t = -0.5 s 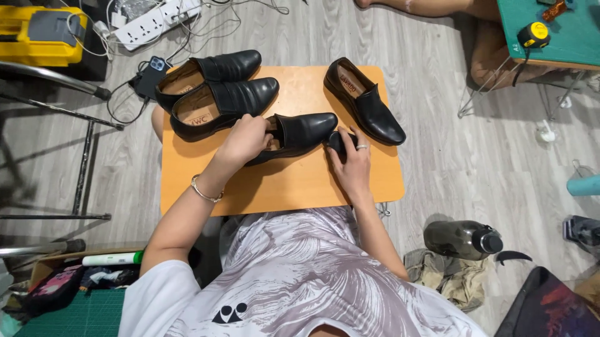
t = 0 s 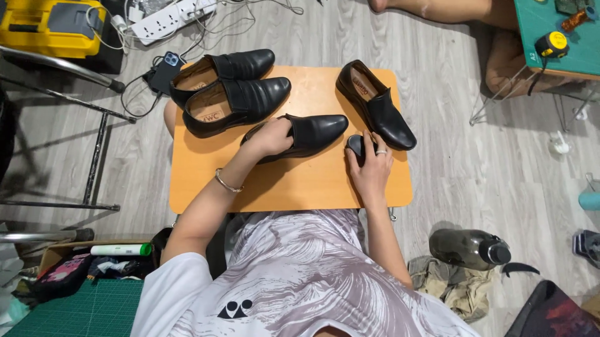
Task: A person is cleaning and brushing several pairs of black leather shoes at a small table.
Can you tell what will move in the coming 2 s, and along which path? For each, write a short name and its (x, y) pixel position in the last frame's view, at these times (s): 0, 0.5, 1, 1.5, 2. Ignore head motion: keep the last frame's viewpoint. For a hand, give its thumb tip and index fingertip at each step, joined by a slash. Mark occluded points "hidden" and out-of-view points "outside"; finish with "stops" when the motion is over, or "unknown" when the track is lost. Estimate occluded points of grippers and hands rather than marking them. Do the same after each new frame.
black oval shoe brush: (362, 147) (370, 150) (386, 156) stops
right hand: (347, 151)/(363, 131) (348, 153)/(340, 145) outside outside (404, 311)/(376, 336)

